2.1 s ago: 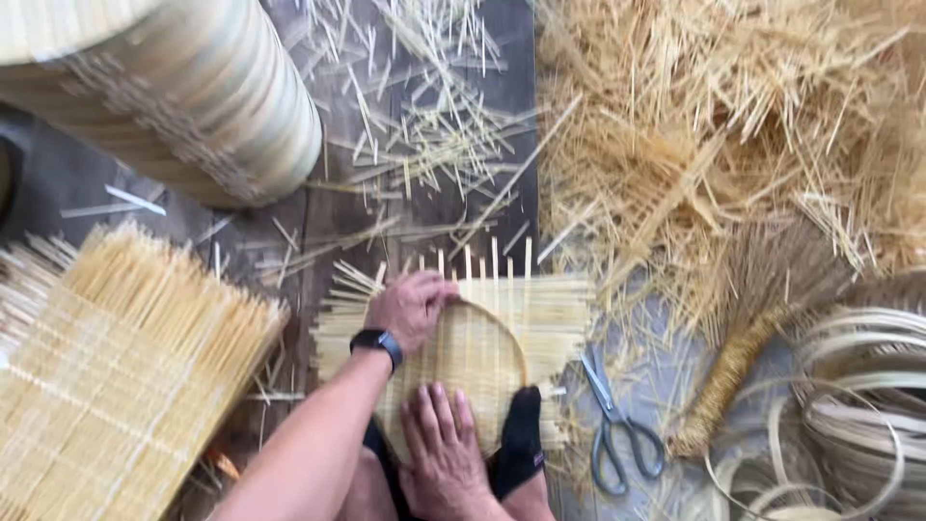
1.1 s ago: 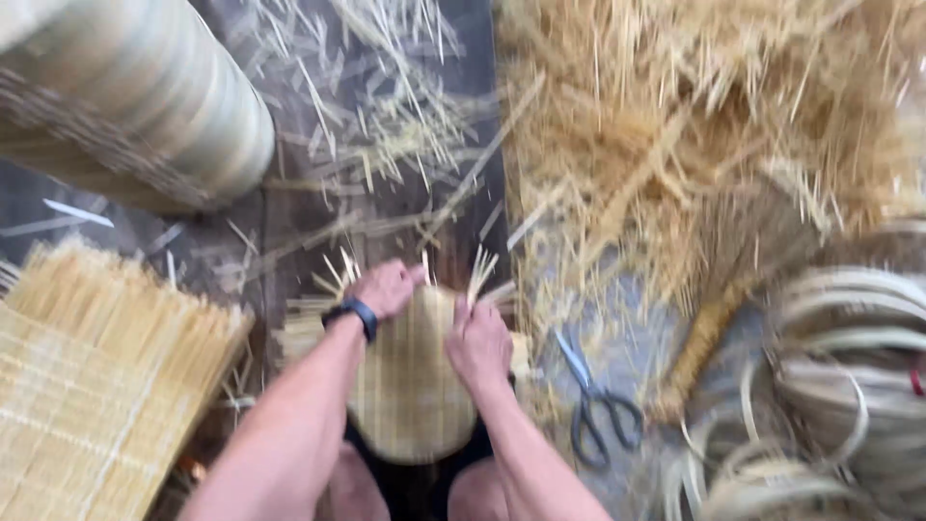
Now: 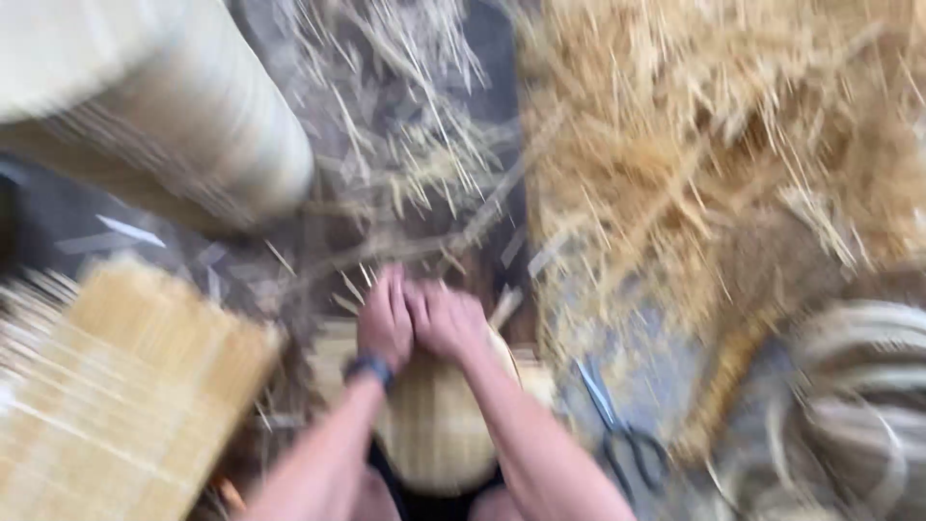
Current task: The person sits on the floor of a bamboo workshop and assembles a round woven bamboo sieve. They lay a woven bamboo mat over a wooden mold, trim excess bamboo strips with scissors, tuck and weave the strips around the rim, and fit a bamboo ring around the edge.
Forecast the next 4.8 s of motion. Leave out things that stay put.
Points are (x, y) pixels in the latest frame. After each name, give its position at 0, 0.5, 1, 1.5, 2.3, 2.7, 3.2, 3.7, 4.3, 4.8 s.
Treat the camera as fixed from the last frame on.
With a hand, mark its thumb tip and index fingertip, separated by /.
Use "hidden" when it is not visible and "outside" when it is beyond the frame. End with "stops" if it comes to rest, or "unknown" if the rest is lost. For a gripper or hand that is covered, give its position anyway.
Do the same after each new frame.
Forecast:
woven bamboo mat: (438, 397) (430, 387) (466, 375) (453, 360) (458, 373) (459, 375) (463, 378) stops
thin bamboo ring: (440, 399) (432, 388) (468, 372) (457, 359) (459, 384) (459, 384) (465, 387) stops
round wooden mold: hidden hidden hidden (458, 356) (459, 381) (459, 383) (465, 386) stops
large metal scissors: (613, 426) (613, 426) (613, 426) (597, 396) (582, 416) (556, 374) (558, 365) (566, 367) (542, 346) (554, 357)
left hand: (397, 277)/(397, 266) (378, 302)/(373, 332) (458, 366)/(419, 348) (447, 375)/(448, 336) (512, 404)/(466, 335) (509, 392)/(465, 339) (507, 415)/(475, 345) (519, 404)/(437, 340) (506, 417)/(452, 335) (494, 420)/(470, 339)
right hand: (409, 305)/(418, 308) (399, 292)/(418, 314) (758, 436)/(757, 425) (599, 444)/(622, 414) (566, 434)/(600, 417) (562, 399)/(586, 396) (575, 372)/(587, 371) (588, 382)/(594, 374) (582, 374)/(582, 357) (575, 370)/(588, 372)

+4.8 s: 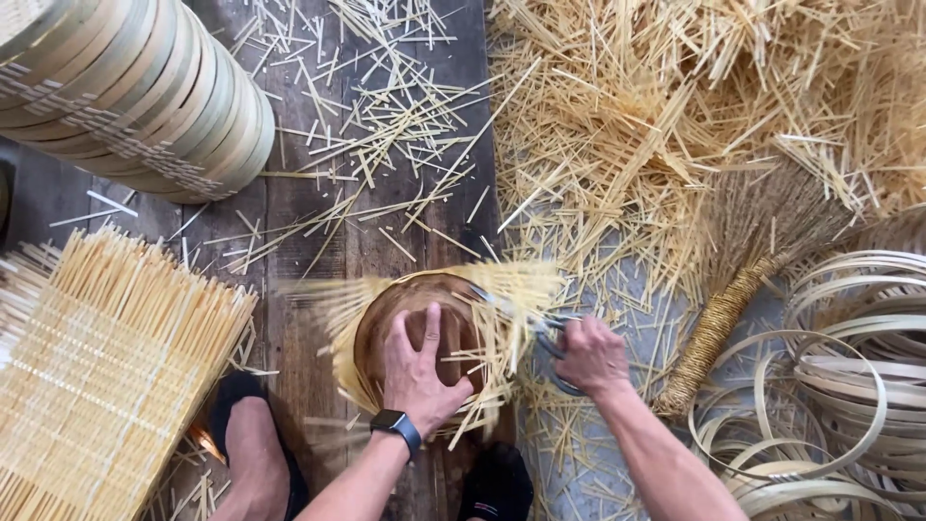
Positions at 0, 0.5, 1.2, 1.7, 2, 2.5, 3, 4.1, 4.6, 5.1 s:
thin bamboo ring: (430, 349) (429, 350) (435, 347) (435, 343) (437, 353) (437, 345) (438, 354) (441, 375) (407, 398) (407, 398)
round wooden mold: (430, 349) (429, 350) (435, 347) (435, 343) (437, 353) (437, 345) (438, 354) (441, 375) (406, 398) (406, 398)
large metal scissors: (538, 321) (544, 329) (540, 320) (539, 315) (539, 317) (535, 311) (531, 315) (583, 333) (590, 347) (602, 340)
left hand: (463, 381)/(431, 298) (449, 395)/(455, 306) (430, 388)/(453, 307) (482, 375)/(451, 316) (466, 393)/(460, 333) (483, 355)/(410, 291) (472, 380)/(441, 295) (450, 405)/(472, 331) (300, 285)/(267, 245) (321, 297)/(298, 284)
right hand: (560, 335)/(575, 337) (557, 346)/(577, 341) (545, 339)/(577, 334) (562, 329)/(578, 329) (558, 330)/(578, 331) (562, 322)/(574, 326) (533, 328)/(564, 314) (584, 345)/(590, 338) (587, 369)/(607, 358) (456, 393)/(473, 341)

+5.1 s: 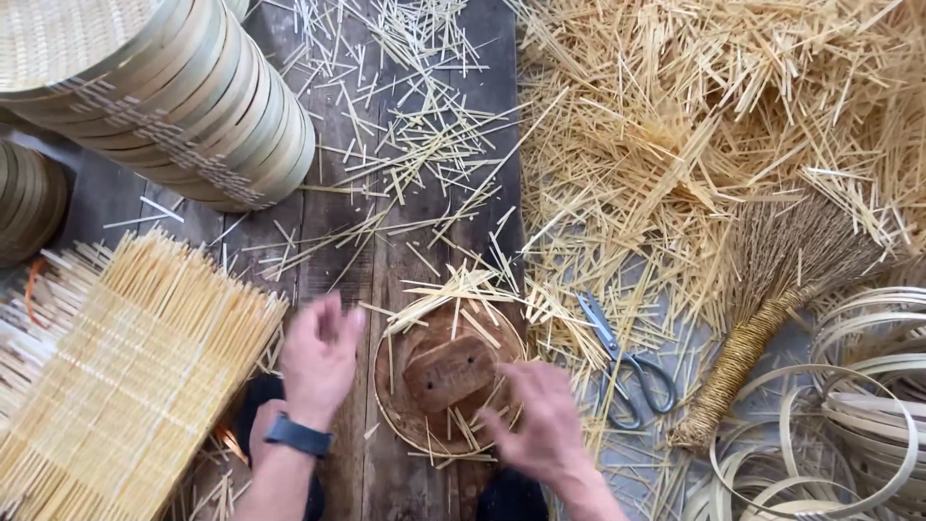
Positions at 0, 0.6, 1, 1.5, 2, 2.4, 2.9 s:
thin bamboo ring: (450, 375) (450, 375) (467, 384) (459, 388) (460, 392) (467, 364) (464, 390)
round wooden mold: (450, 373) (450, 373) (467, 384) (459, 387) (460, 390) (467, 361) (465, 387)
bunch of bamboo trimmings: (451, 294) (488, 270) hidden hidden hidden hidden hidden
left hand: (358, 315)/(336, 304) (440, 277)/(438, 266) (475, 317)/(462, 313) (482, 321)/(471, 314) (401, 364)/(394, 360) (405, 397)/(416, 399) (419, 416)/(424, 415)
right hand: (480, 413)/(498, 363) (513, 292)/(506, 286) (519, 355)/(525, 352) (524, 367)/(531, 366) (533, 408)/(533, 409) (526, 415)/(521, 417) (517, 421)/(531, 414)

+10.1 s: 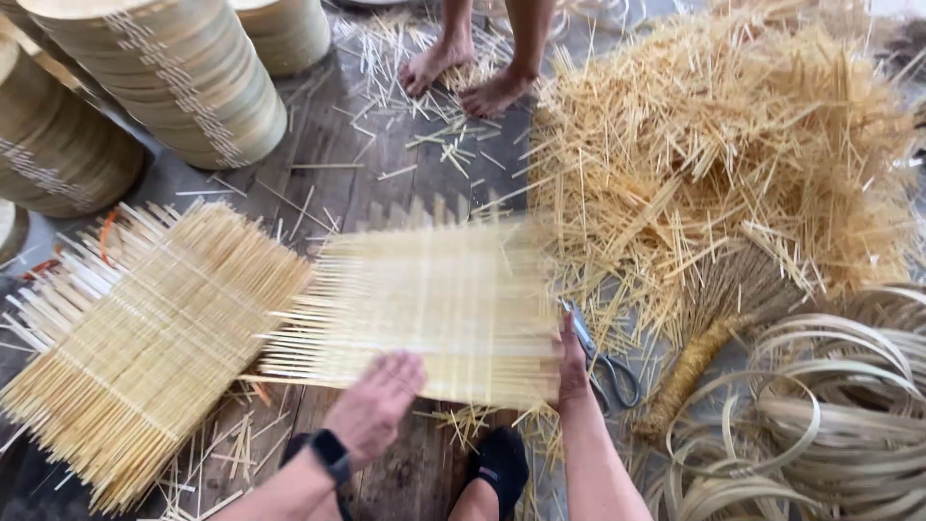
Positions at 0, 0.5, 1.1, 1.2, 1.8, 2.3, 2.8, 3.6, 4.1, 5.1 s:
woven bamboo mat: (427, 311) (449, 340) (449, 339) (448, 335) (451, 343) (442, 337) stops
thin bamboo ring: hidden hidden hidden hidden (774, 444) (578, 259) (446, 293) (440, 343) (440, 341) (442, 351)
left hand: (386, 386)/(416, 359) (424, 371)/(390, 328) (424, 373)/(390, 330) (431, 371)/(403, 325) (451, 426)/(471, 362) (497, 340)/(491, 333) (334, 290)/(358, 290) (369, 321)/(367, 317) (376, 320)/(370, 320) (376, 325)/(370, 323)
right hand: (559, 310)/(531, 306) (551, 371)/(558, 363) (493, 376)/(521, 350) (493, 374)/(521, 347) (750, 516)/(748, 512) (608, 338)/(602, 336) (557, 279)/(529, 278) (507, 343)/(511, 322) (509, 350)/(517, 338) (514, 353)/(522, 347)

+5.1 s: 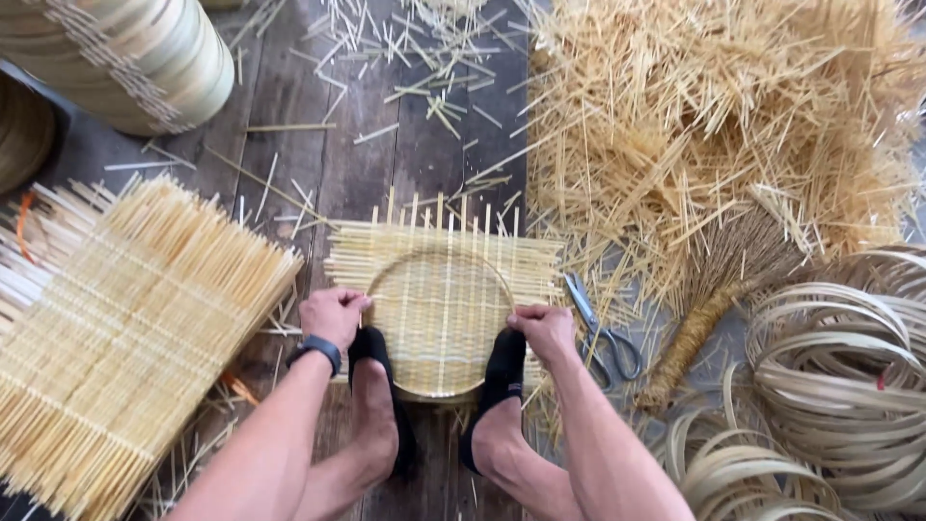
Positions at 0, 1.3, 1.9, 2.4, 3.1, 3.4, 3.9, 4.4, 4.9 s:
round wooden mold: hidden hidden hidden hidden hidden (434, 296) (442, 298) (448, 322) (435, 313)
large metal scissors: (596, 330) (596, 330) (596, 330) (596, 330) (596, 330) (581, 319) (583, 348) (585, 350) (520, 320)
woven bamboo mat: (441, 304) (443, 303) (433, 321) (441, 315) (464, 270) (435, 302) (443, 294) (455, 318) (441, 312)
thin bamboo ring: (438, 321) (441, 315) (431, 329) (442, 323) (463, 274) (434, 297) (442, 300) (448, 322) (435, 313)
left hand: (365, 298)/(358, 296) (450, 232)/(431, 254) (441, 244)/(428, 263) (389, 254)/(381, 269) (446, 271)/(420, 247) (422, 381)/(447, 366) (477, 329)/(453, 271) (462, 349)/(460, 280) (455, 342)/(451, 274)
right hand: (514, 320)/(521, 313) (465, 246)/(462, 249) (486, 258)/(486, 274) (399, 247)/(422, 256) (604, 326)/(611, 327) (588, 338)/(602, 330) (572, 381)/(588, 371) (575, 361)/(587, 365) (532, 342)/(550, 334)

